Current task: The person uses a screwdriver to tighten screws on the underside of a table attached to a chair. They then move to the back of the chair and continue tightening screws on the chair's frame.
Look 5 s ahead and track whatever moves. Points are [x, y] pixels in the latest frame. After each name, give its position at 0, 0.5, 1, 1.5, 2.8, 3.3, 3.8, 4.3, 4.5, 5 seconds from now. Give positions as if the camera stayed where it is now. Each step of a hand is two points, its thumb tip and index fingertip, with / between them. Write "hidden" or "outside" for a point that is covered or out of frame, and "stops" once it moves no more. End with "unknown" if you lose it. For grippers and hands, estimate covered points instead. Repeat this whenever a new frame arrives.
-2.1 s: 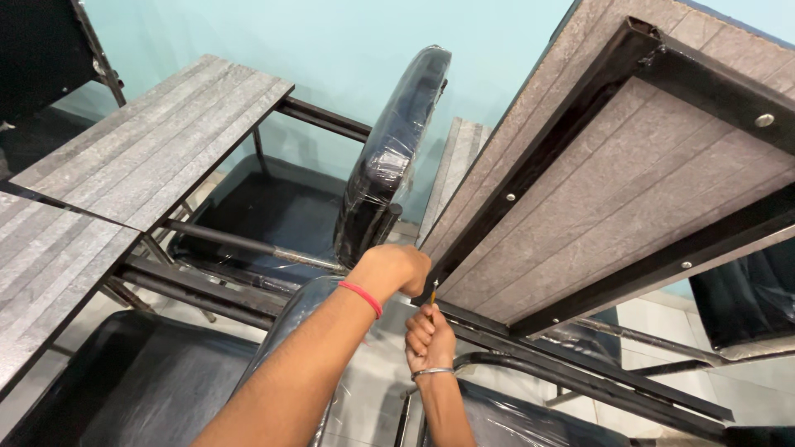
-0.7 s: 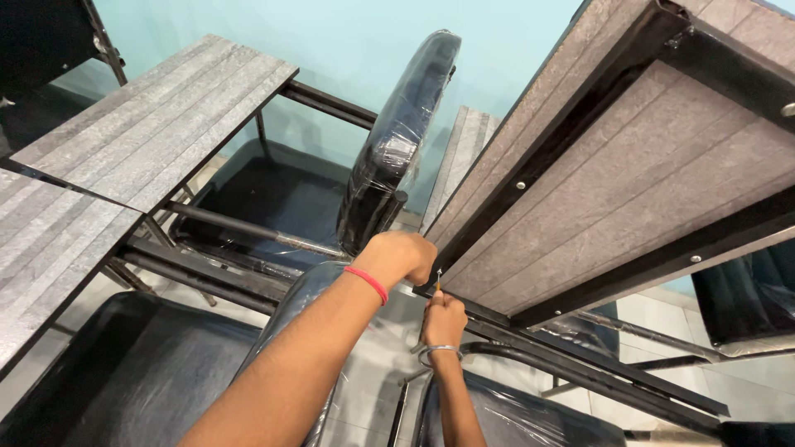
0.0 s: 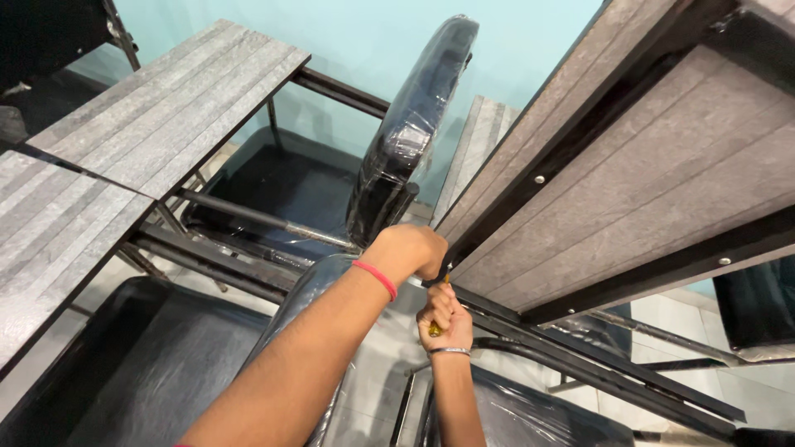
yellow-handled screwdriver: [441, 300] [442, 306] [450, 292] [446, 283] [445, 296] [453, 292] [449, 287] [452, 291] stops
right hand: [449, 284]/[454, 296] [442, 293]/[445, 289] [447, 286]/[452, 292] [448, 283]/[435, 300] [434, 297]/[447, 291] [447, 301]/[457, 294] [448, 295]/[448, 301] [452, 291]/[444, 306] [446, 290]/[440, 303] [443, 293]/[445, 304]

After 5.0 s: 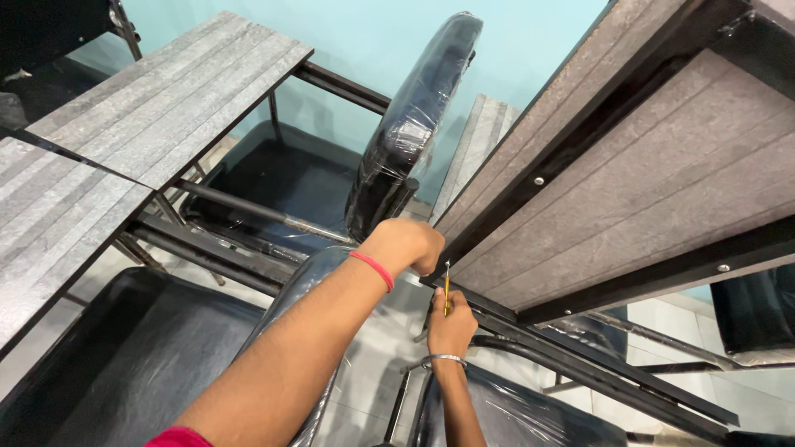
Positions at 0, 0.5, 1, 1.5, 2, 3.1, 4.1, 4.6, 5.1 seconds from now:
right hand: [440, 289]/[442, 300] [440, 284]/[434, 296] [446, 278]/[434, 295] [448, 279]/[445, 292] [441, 288]/[445, 296] [447, 277]/[452, 293] [444, 287]/[453, 276] [447, 278]/[440, 295] [451, 275]/[451, 290]

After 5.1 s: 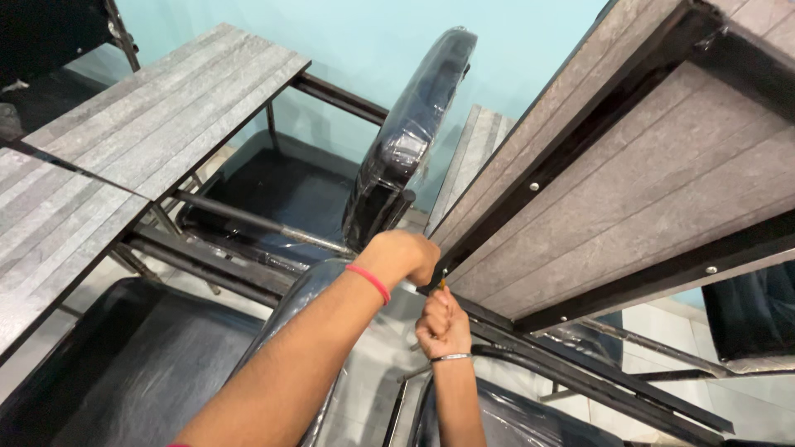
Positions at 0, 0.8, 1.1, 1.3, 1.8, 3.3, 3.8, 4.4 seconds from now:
yellow-handled screwdriver: [442, 288] [528, 359] [656, 344] outside outside outside outside outside
grey wood-pattern folding chair tabletop: [614, 181] [643, 194] [649, 195] [646, 200] [668, 209] [789, 253] outside outside
left hand: [418, 279]/[417, 270] [446, 196]/[440, 141] [475, 214]/[485, 133] [478, 219]/[494, 133] [479, 230]/[495, 138] outside outside outside
right hand: [447, 285]/[447, 301] [519, 331]/[512, 355] [655, 318]/[636, 320] outside outside outside outside outside

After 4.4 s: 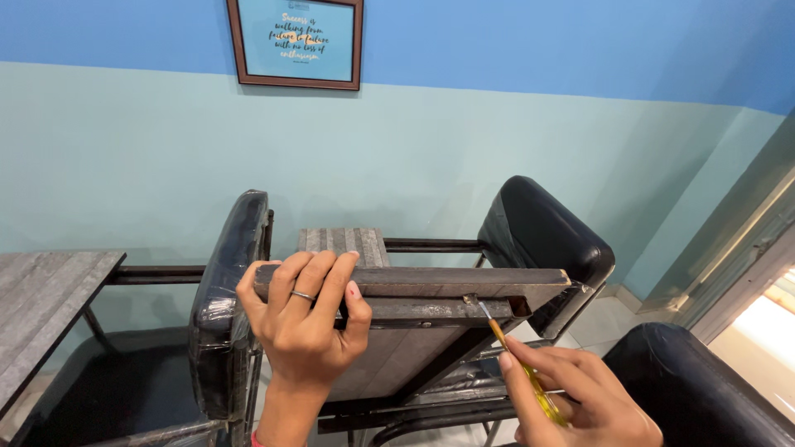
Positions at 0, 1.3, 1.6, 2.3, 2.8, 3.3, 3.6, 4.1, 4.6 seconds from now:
yellow-handled screwdriver: [519, 363] [504, 337] [506, 339] [463, 300] [502, 325] [517, 291] [514, 277] [506, 288] [504, 290]
grey wood-pattern folding chair tabletop: [388, 339] [388, 331] [389, 327] [384, 314] stops
left hand: [347, 281]/[350, 258] [348, 272]/[348, 256] [347, 269]/[348, 253] [345, 245]/[343, 231] [344, 243]/[343, 231] [346, 245]/[344, 231] [347, 245]/[347, 232] [345, 236]/[347, 225] [347, 232]/[347, 222]
right hand: [508, 362]/[516, 338] [504, 336]/[502, 321] [500, 340]/[494, 319] [460, 325]/[462, 302] [493, 322]/[495, 308] [518, 292]/[508, 286] [520, 278]/[518, 286] [509, 293]/[502, 287] [497, 289]/[494, 275]

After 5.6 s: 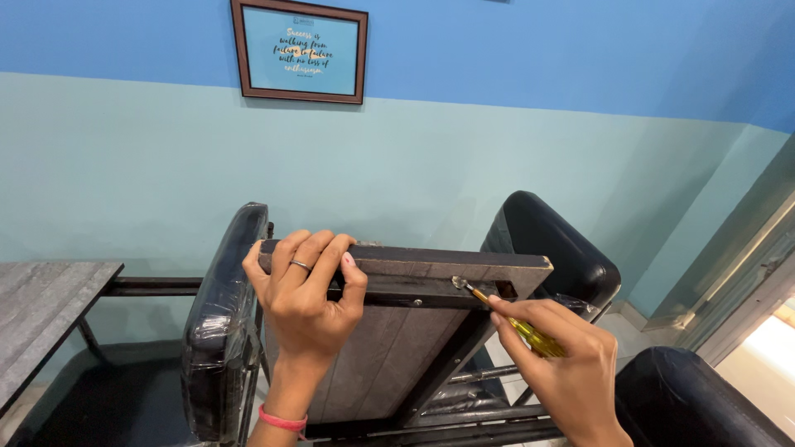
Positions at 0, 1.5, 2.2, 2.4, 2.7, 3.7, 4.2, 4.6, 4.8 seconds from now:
yellow-handled screwdriver: [512, 320] [539, 321] [572, 289] [582, 300] [594, 321] [611, 441] outside outside outside
grey wood-pattern folding chair tabletop: [379, 339] [382, 339] [391, 374] [392, 390] [403, 420] outside outside outside outside
left hand: [345, 253]/[345, 242] [346, 251]/[346, 242] [343, 291]/[345, 281] [342, 307]/[347, 298] [335, 348]/[347, 326] outside outside outside outside
right hand: [499, 318]/[498, 300] [527, 315]/[532, 292] [534, 289]/[543, 282] [546, 306]/[552, 300] [553, 329]/[561, 316] [592, 433]/[573, 412] outside outside outside

